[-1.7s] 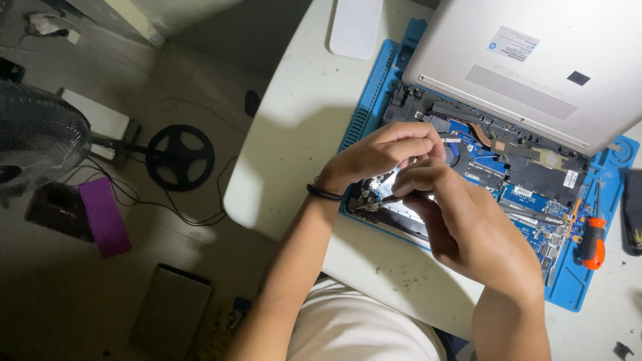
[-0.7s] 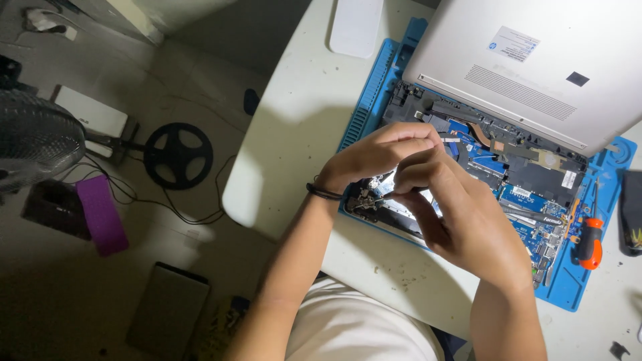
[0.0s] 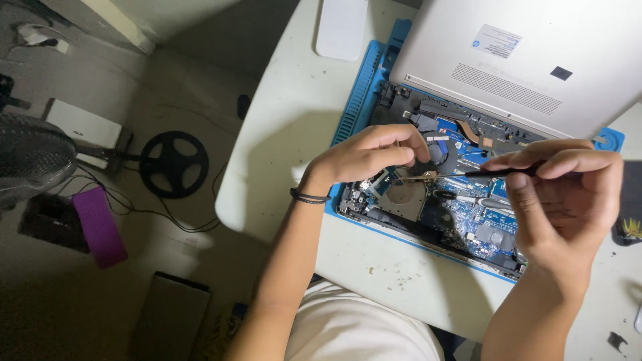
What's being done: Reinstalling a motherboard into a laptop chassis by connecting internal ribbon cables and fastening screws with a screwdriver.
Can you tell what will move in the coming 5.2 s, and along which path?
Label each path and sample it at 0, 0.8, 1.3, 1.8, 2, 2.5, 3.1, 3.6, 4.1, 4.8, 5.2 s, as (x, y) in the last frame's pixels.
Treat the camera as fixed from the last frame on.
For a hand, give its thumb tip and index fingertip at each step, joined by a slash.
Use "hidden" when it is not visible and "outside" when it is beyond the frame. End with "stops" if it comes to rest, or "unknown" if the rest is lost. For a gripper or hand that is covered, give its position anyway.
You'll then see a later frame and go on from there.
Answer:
long thin black-handled screwdriver with screws clinging to its shaft: (471, 174) (505, 177) (504, 178) (469, 173) (464, 165) (451, 164) stops
left hand: (413, 156)/(427, 161) (459, 181)/(458, 171) (450, 184)/(456, 174) (431, 166)/(435, 158) (417, 147)/(429, 136) (402, 145)/(409, 142) (398, 139)/(406, 143) (403, 140)/(408, 143) (402, 142)/(409, 144) (398, 145)/(410, 147) (397, 144)/(408, 147)
right hand: (519, 173)/(552, 173) (546, 177)/(576, 179) (544, 178)/(575, 180) (490, 183)/(492, 174) (491, 174)/(489, 171) (466, 174)/(469, 165) (356, 199)/(354, 201) (358, 191)/(359, 204) (353, 197)/(357, 206) (354, 202)/(360, 207) (359, 200)/(360, 208)

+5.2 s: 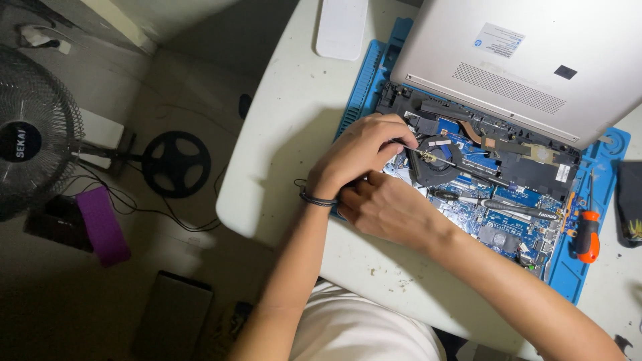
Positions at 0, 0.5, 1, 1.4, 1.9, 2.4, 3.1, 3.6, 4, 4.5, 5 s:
small blue circuit board: hidden hidden hidden hidden (381, 189) (381, 189) (381, 189) (381, 189) (367, 195) (367, 191) hidden
left hand: (399, 145)/(410, 149) (399, 148)/(409, 150) (399, 149)/(407, 149) (398, 149)/(408, 149) (403, 146)/(410, 150) (401, 146)/(409, 150) (407, 147)/(413, 149) (394, 133)/(399, 139) (396, 134)/(396, 143) (390, 120)/(389, 134) (400, 104)/(411, 133)
right hand: (361, 202)/(362, 209) (354, 204)/(359, 209) (355, 202)/(361, 210) (364, 195)/(376, 207) (443, 179)/(438, 179) (482, 187)/(482, 185) (408, 189)/(401, 179) (383, 192)/(391, 181) (382, 186)/(376, 185) (373, 181)/(365, 173) (365, 189)/(364, 164)

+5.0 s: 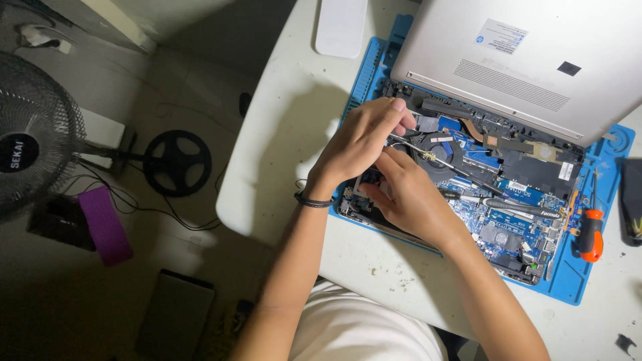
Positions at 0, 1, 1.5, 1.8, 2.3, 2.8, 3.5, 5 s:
left hand: (400, 100)/(411, 130) (408, 104)/(418, 140) (409, 105)/(418, 141) (408, 104)/(418, 143) (410, 108)/(418, 145) (406, 106)/(415, 142) (404, 104)/(417, 142) (389, 105)/(376, 149)
right hand: (365, 187)/(364, 162) (365, 186)/(366, 158) (359, 187)/(363, 151) (361, 189)/(368, 151) (359, 187)/(369, 133) (359, 189)/(367, 147) (362, 193)/(363, 165) (392, 170)/(379, 166)

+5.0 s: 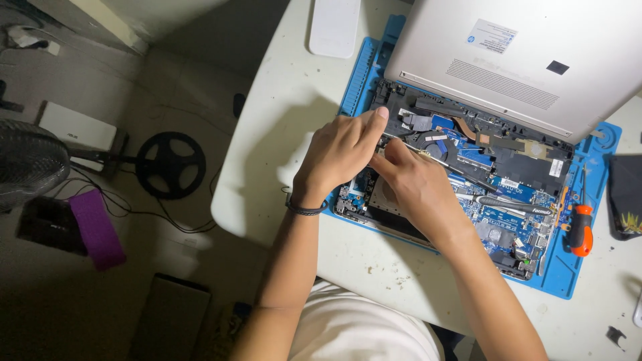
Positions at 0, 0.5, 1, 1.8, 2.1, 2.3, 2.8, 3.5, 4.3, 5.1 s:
left hand: (383, 105)/(370, 149) (388, 106)/(371, 153) (388, 105)/(370, 154) (379, 106)/(366, 155) (380, 105)/(363, 154) (378, 107)/(361, 158) (378, 119)/(359, 159) (354, 175)/(362, 158) (347, 178)/(360, 165) (346, 179)/(360, 164)
right hand: (387, 170)/(373, 166) (388, 172)/(378, 167) (393, 168)/(381, 165) (386, 163)/(379, 161) (388, 160)/(385, 159) (382, 168)/(378, 166) (386, 160)/(383, 162) (360, 198)/(383, 172) (354, 206)/(375, 189) (369, 204)/(371, 190)

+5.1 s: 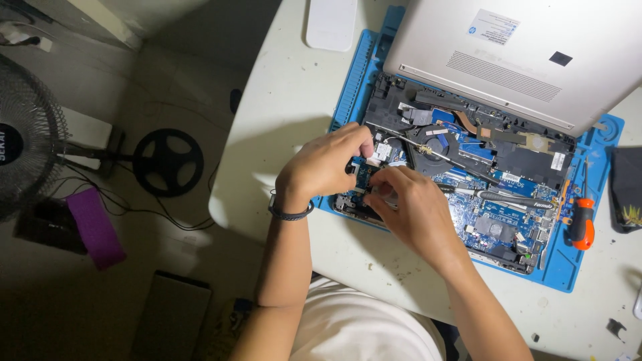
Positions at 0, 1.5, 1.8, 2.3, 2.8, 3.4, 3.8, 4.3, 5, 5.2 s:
flat metal pry tool: (550, 239) hidden hidden hidden hidden (599, 218) (556, 187) (424, 185) (383, 187) (380, 189)
left hand: (347, 175)/(361, 160) (548, 221)/(566, 207) (545, 221)/(561, 206) (551, 218)/(565, 208) (546, 223)/(548, 218) (556, 214)/(595, 195) (517, 144)/(500, 162) (385, 146)/(387, 140) (376, 157)/(377, 148) (369, 150)/(373, 152)
right hand: (370, 200)/(372, 187) (569, 216)/(574, 217) (568, 216)/(569, 218) (570, 222)/(570, 217) (566, 228)/(563, 226) (575, 232)/(574, 238) (528, 198)/(524, 189) (419, 180)/(417, 181) (399, 182)/(405, 197) (398, 181)/(402, 197)

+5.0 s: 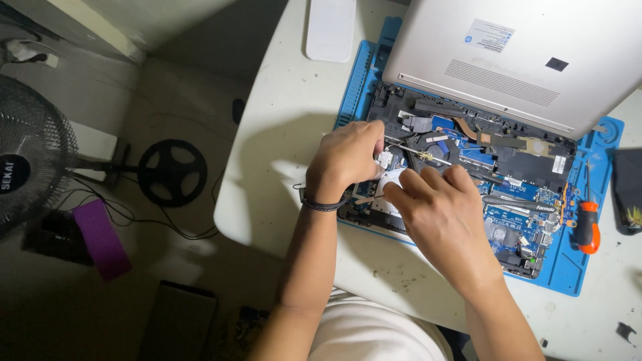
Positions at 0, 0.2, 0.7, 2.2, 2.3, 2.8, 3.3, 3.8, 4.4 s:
flat metal pry tool: (381, 197) (378, 198) (384, 186) (361, 200) (359, 200) (361, 212) stops
left hand: (375, 165)/(376, 156) (368, 158)/(372, 160) (368, 145)/(368, 156) (424, 128)/(406, 145) (423, 127)/(405, 142) (419, 126)/(404, 143) (419, 123)/(405, 149) (411, 128)/(400, 151) (409, 126)/(403, 153)
right hand: (398, 190)/(405, 205) (396, 189)/(402, 205) (392, 190)/(388, 177) (386, 180)/(360, 184) (386, 182)/(358, 183) (374, 183)/(346, 190) (381, 184)/(334, 196) (382, 182)/(327, 188) (372, 192)/(352, 190)

